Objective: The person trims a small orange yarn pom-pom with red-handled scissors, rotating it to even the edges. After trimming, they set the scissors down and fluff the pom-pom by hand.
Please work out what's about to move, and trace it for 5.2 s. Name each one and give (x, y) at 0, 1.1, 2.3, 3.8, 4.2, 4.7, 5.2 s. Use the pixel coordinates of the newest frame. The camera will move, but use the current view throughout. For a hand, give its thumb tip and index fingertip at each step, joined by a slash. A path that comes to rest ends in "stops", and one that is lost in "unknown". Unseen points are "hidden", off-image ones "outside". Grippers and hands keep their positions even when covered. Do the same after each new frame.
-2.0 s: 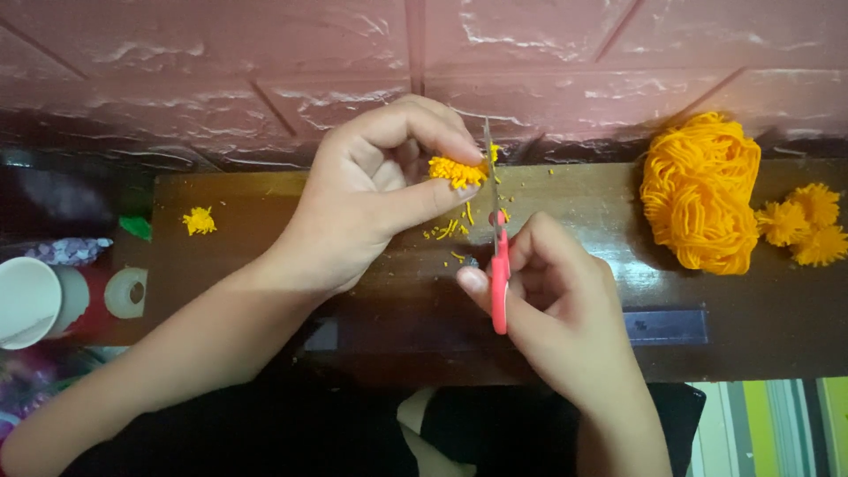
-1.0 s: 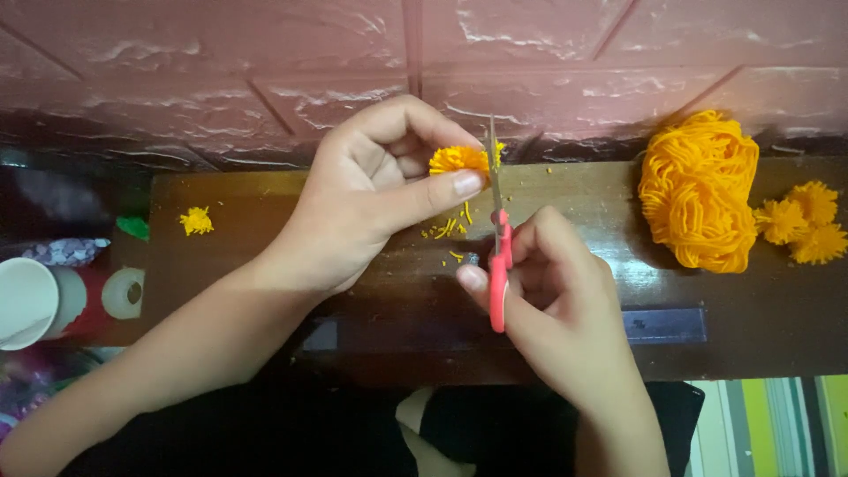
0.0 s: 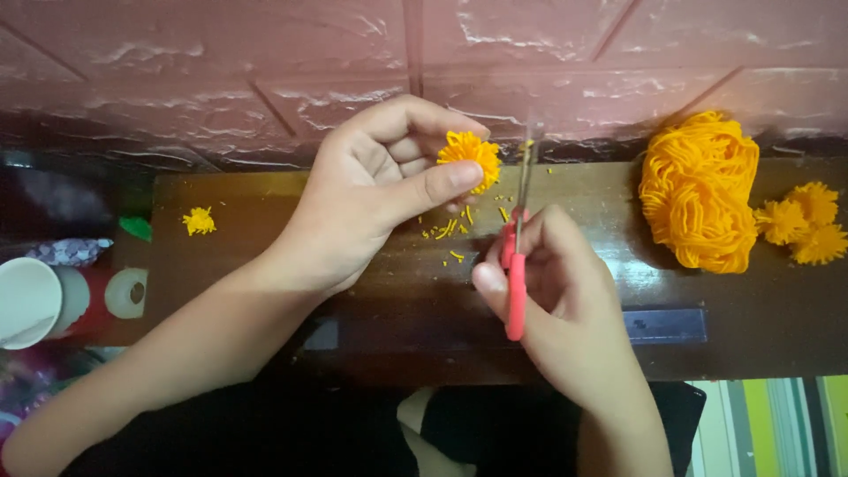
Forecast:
small orange yarn pom-pom: (469, 160) (473, 166) (446, 158) (451, 153) (445, 144) (457, 151) (459, 163)
red-handled scissors: (519, 232) (535, 229) (496, 237) (494, 228) (493, 229) (521, 228) (500, 235)
left hand: (474, 177)/(468, 140) (475, 174)/(478, 146) (465, 177)/(465, 105) (467, 176)/(438, 113) (464, 167)/(431, 112) (471, 172)/(448, 137) (470, 172)/(448, 133)
right hand: (478, 272)/(517, 273) (488, 265)/(524, 267) (460, 285)/(516, 287) (459, 273)/(524, 286) (460, 274)/(524, 289) (478, 267)/(520, 272) (462, 281)/(515, 280)

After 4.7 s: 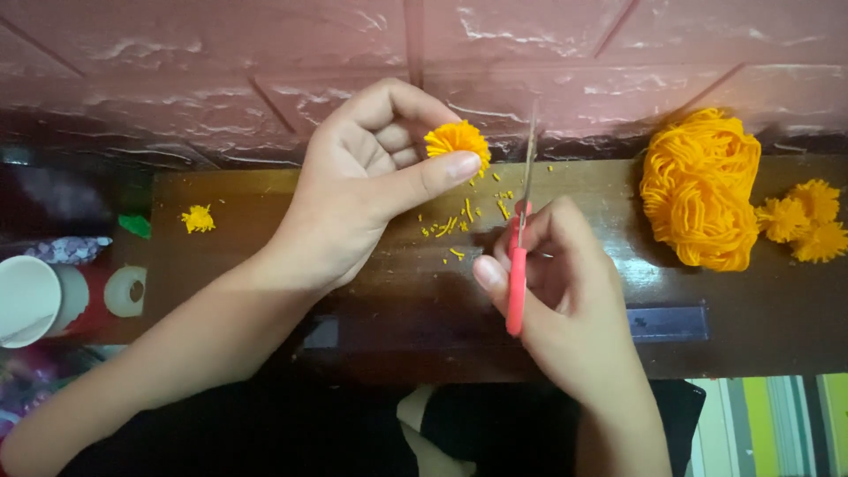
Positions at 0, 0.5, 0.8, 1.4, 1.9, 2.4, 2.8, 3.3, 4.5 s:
small orange yarn pom-pom: (457, 147) (460, 159) (458, 160) (453, 155) (456, 156) (470, 164) (472, 164) (472, 164) (463, 146)
red-handled scissors: (522, 225) (500, 232) (496, 228) (493, 226) (522, 227) (535, 206) (533, 224) (506, 225) (519, 221)
left hand: (472, 168)/(448, 132) (471, 168)/(448, 128) (470, 175)/(435, 121) (464, 167)/(428, 113) (464, 168)/(431, 116) (476, 178)/(464, 138) (477, 181)/(471, 145) (477, 182)/(476, 115) (466, 163)/(454, 97)
right hand: (479, 264)/(520, 269) (463, 278)/(515, 277) (462, 274)/(517, 282) (459, 274)/(524, 287) (482, 265)/(521, 269) (495, 247)/(530, 269) (485, 263)/(523, 261) (470, 271)/(514, 273) (479, 264)/(525, 274)

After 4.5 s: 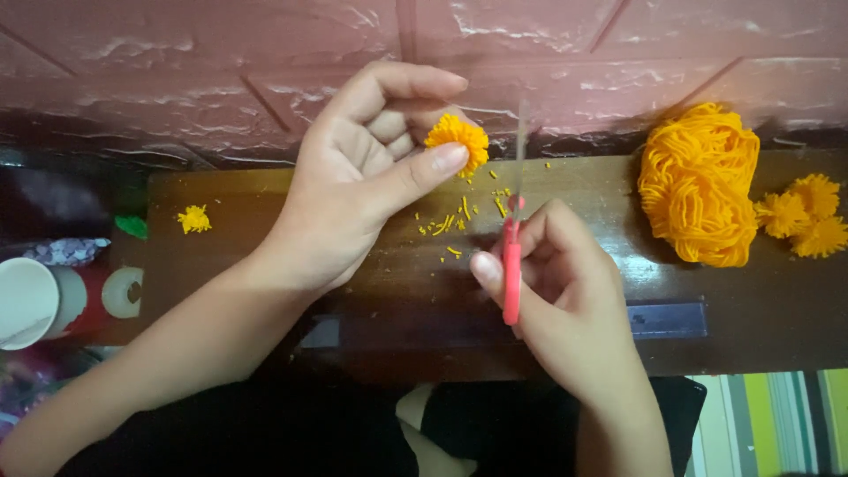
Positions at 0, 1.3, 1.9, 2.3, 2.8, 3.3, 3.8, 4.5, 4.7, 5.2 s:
small orange yarn pom-pom: (457, 143) (464, 152) (456, 159) (453, 157) (450, 152) (442, 144) (458, 168) (451, 162) (461, 165) (470, 168)
red-handled scissors: (515, 219) (507, 227) (497, 227) (496, 222) (495, 220) (496, 218) (498, 228) (505, 223) (517, 226) (529, 224)
left hand: (461, 160)/(448, 93) (465, 173)/(463, 112) (466, 179)/(462, 108) (463, 173)/(458, 105) (458, 168)/(453, 99) (451, 158)/(442, 85) (471, 186)/(468, 112) (461, 175)/(452, 105) (469, 178)/(463, 111) (466, 160)/(472, 129)
right hand: (476, 262)/(522, 271) (467, 273)/(514, 270) (461, 274)/(511, 272) (465, 267)/(516, 276) (466, 266)/(523, 278) (466, 262)/(526, 279) (464, 275)/(514, 276) (468, 268)/(519, 278) (475, 273)/(519, 267) (484, 265)/(528, 270)

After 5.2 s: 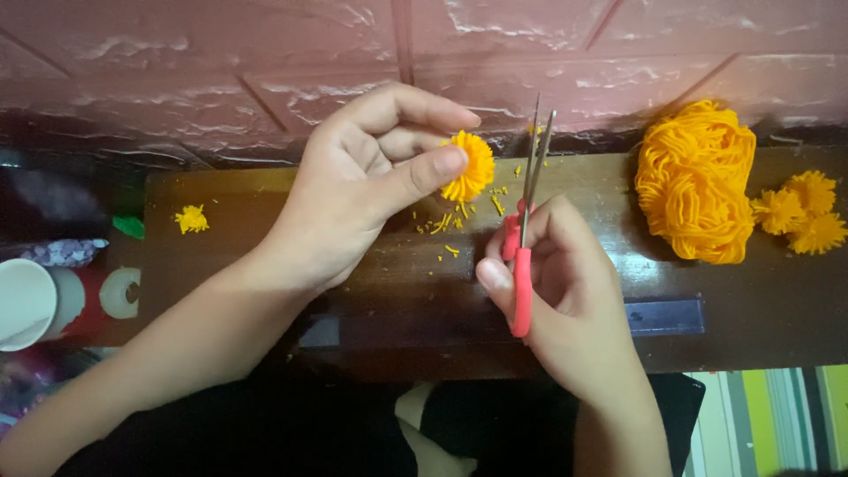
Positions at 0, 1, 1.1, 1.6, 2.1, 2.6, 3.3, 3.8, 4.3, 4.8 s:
small orange yarn pom-pom: (466, 166) (464, 181) (464, 182) (464, 180) (431, 228) (431, 228) (451, 220) (466, 264) stops
red-handled scissors: (526, 221) (531, 218) (531, 218) (527, 221) (568, 215) (613, 211) (603, 205) (583, 241) (571, 248) (575, 248)
left hand: (462, 157)/(468, 127) (467, 189)/(460, 167) (467, 189)/(456, 170) (447, 194)/(434, 182) (472, 193)/(464, 184) (465, 242)/(477, 201) (416, 229)/(418, 218) (442, 244)/(429, 255) (457, 233)/(481, 214) (439, 225)/(487, 203)
right hand: (481, 263)/(525, 267) (483, 260)/(527, 267) (485, 260)/(528, 267) (483, 263)/(523, 267) (522, 256)/(540, 257) (571, 255)/(559, 261) (552, 247)/(546, 244) (491, 266)/(557, 232) stops

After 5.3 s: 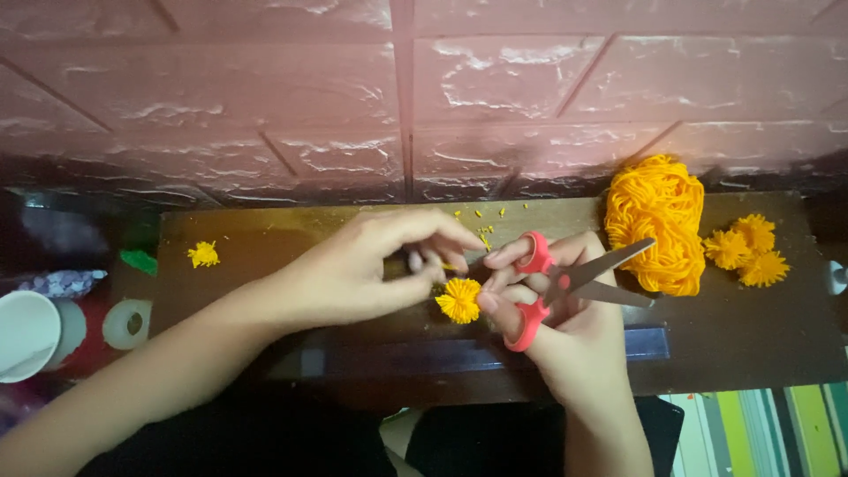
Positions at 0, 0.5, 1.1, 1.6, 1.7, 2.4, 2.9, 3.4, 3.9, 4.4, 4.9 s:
small orange yarn pom-pom: (458, 299) (461, 304) (457, 272) (397, 240) (395, 245) (394, 250) (379, 225) (405, 220) (387, 172) (403, 222) (376, 237)
red-handled scissors: (558, 285) (560, 288) (534, 273) (556, 281) (555, 266) (493, 308) (569, 307) (608, 297) (480, 328) (608, 285) (599, 294)
left hand: (437, 273)/(480, 252) (459, 314)/(494, 257) (440, 280)/(474, 251) (381, 250)/(414, 245) (380, 256)/(416, 258) (424, 231)/(456, 249) (424, 228)/(453, 184) (419, 254)/(463, 198) (396, 179)/(422, 129) (414, 334)/(433, 226) (427, 279)/(418, 207)
right hand: (485, 301)/(537, 271) (485, 303)/(541, 274) (469, 302)/(514, 258) (533, 342)/(512, 285) (561, 320)/(535, 303) (528, 330)/(478, 301) (552, 339)/(555, 370) (610, 340)/(626, 343) (520, 372)/(529, 345) (641, 338)/(644, 312) (512, 297)/(541, 225)

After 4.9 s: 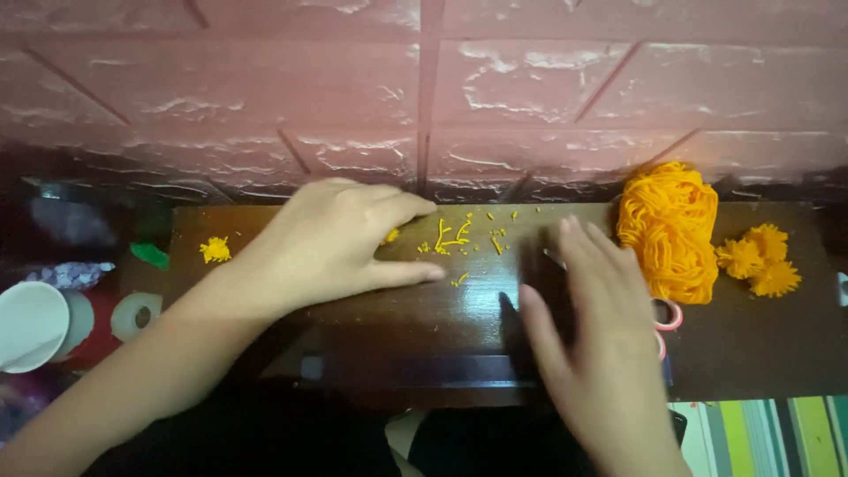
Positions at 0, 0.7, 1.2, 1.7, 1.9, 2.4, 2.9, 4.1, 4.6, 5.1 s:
small orange yarn pom-pom: (390, 236) (395, 239) (405, 225) (389, 234) (403, 245) (396, 203) hidden hidden (392, 269) (488, 249)
bunch of orange yarn clippings: (454, 240) (457, 246) (452, 252) (446, 259) (449, 258) (441, 255) (420, 265) (222, 264) (226, 270) (226, 270)
left hand: (440, 279)/(431, 206) (423, 266)/(407, 240) (426, 282)/(424, 234) (412, 275)/(416, 237) (425, 266)/(420, 253) (420, 210)/(419, 218) (152, 336)/(204, 357) (226, 417)/(144, 450) (405, 290)/(451, 258) (491, 266)/(522, 245)
right hand: (525, 299)/(556, 228) (531, 270)/(504, 197) (519, 290)/(496, 230) (466, 297)/(479, 241) (461, 283)/(460, 245) (439, 286)/(445, 224) (430, 263)/(433, 269) (220, 237)/(185, 229) (490, 235)/(461, 215) (481, 287)/(494, 235)

